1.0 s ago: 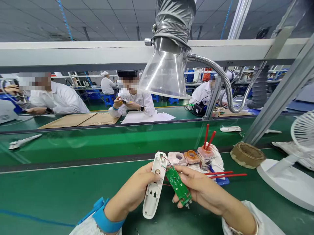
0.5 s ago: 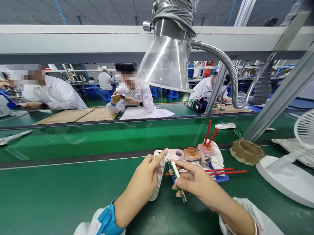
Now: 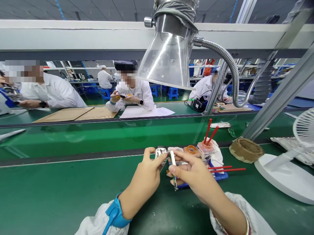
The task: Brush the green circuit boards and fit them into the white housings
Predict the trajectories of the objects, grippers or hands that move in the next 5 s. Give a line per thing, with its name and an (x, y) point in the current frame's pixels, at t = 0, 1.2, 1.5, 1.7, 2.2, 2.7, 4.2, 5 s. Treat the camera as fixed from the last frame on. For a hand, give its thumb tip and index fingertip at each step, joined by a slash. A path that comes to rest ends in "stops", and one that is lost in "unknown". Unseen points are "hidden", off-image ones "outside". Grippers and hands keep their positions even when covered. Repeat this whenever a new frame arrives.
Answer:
white plastic housing: (160, 161) (158, 176) (160, 175) (160, 175) (159, 179) (159, 176) (164, 180) (162, 174)
green circuit board: (173, 168) (165, 172) (164, 170) (164, 170) (163, 172) (167, 169) (163, 173) (161, 168)
left hand: (159, 164)/(168, 155) (163, 163)/(169, 169) (164, 164)/(167, 148) (161, 159)/(165, 147) (164, 160)/(171, 155) (164, 161)/(166, 149) (167, 164)/(163, 148) (168, 164)/(162, 148)
right hand: (168, 167)/(167, 151) (166, 174)/(164, 156) (166, 173)/(164, 157) (166, 173)/(164, 157) (168, 173)/(164, 157) (169, 172)/(169, 156) (163, 177)/(167, 155) (158, 171)/(157, 164)

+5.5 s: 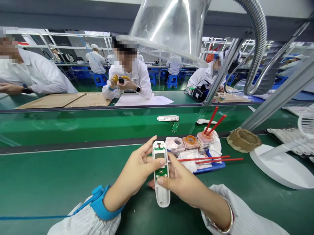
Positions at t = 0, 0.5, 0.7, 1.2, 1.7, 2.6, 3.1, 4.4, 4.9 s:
white plastic housing: (161, 174) (152, 125) (151, 115) (129, 114) stops
green circuit board: (160, 166) hidden hidden hidden hidden (110, 110) stops
white plastic housing: (168, 118) (168, 118) (168, 118) (167, 113) (147, 127) (153, 151) (152, 151) (187, 111) (187, 111)
green circuit board: (175, 127) (175, 127) (175, 127) (171, 121) (161, 118) (172, 146) (173, 148) (197, 109) (197, 109)
white plastic housing: (206, 121) (206, 121) (206, 121) (206, 121) (206, 121) (206, 121) (206, 121) (206, 121) (158, 119)
green circuit board: (202, 117) (202, 117) (202, 117) (202, 117) (202, 117) (202, 117) (202, 117) hidden (158, 117)
red-handled brush: (200, 159) (200, 159) (200, 159) (218, 163) (250, 133) (227, 152) (223, 153) (259, 139) (273, 147)
right hand: (156, 180)/(157, 154) (210, 166)/(204, 161) (207, 160)/(202, 159) (204, 158)/(202, 169) (214, 128)/(214, 142) (230, 150)/(216, 152) (222, 148)/(211, 150) (260, 140)/(251, 142) (271, 148)/(262, 150)

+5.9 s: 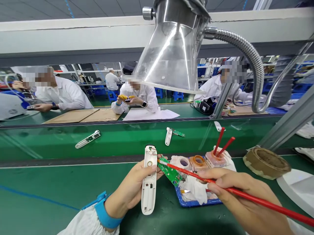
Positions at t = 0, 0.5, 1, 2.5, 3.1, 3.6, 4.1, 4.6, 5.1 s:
white plastic housing: (149, 180) (147, 182) (144, 177) (156, 176) (159, 163) (159, 179) (155, 185) (155, 204) (161, 192)
green circuit board: (170, 172) (170, 174) (165, 167) (180, 178) (170, 172) (171, 171) (166, 176) (168, 179) (169, 177)
red-handled brush: (233, 191) (234, 187) (245, 174) (208, 182) stops
left hand: (159, 164)/(163, 158) (161, 168)/(163, 163) (154, 162)/(156, 157) (157, 165)/(157, 145) (156, 165)/(167, 155) (165, 171)/(170, 162) (162, 168)/(172, 172) (168, 171)/(178, 177) (164, 164)/(165, 150)
right hand: (211, 184)/(216, 189) (230, 190)/(228, 189) (238, 165)/(248, 169) (186, 176)/(176, 175) (165, 180)/(165, 162) (166, 173)/(167, 166) (159, 182)/(168, 156) (165, 181)/(165, 159) (167, 179)/(168, 158)

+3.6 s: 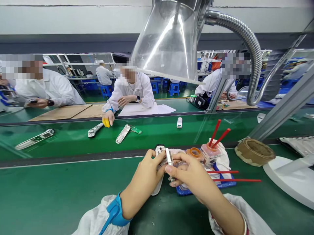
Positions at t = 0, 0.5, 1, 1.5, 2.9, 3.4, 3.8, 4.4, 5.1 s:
white plastic housing: (158, 171) (155, 177) (156, 196) (164, 184) (166, 182) (166, 186) (165, 183) (166, 182) (151, 158)
green circuit board: (170, 163) (165, 168) (168, 171) (169, 169) (166, 175) (165, 177) (163, 172) (164, 172) (149, 151)
left hand: (163, 164)/(168, 155) (160, 161)/(170, 165) (166, 164)/(176, 168) (163, 157)/(163, 144) (168, 163)/(167, 149) (167, 163)/(167, 151) (164, 160)/(165, 150) (167, 160)/(168, 150) (150, 141)/(153, 139)
right hand: (165, 166)/(165, 159) (158, 175)/(166, 150) (164, 173)/(163, 153) (166, 171)/(166, 152) (162, 179)/(171, 154) (163, 180)/(168, 156) (158, 187)/(163, 158) (161, 171)/(156, 170) (177, 198)/(172, 166)

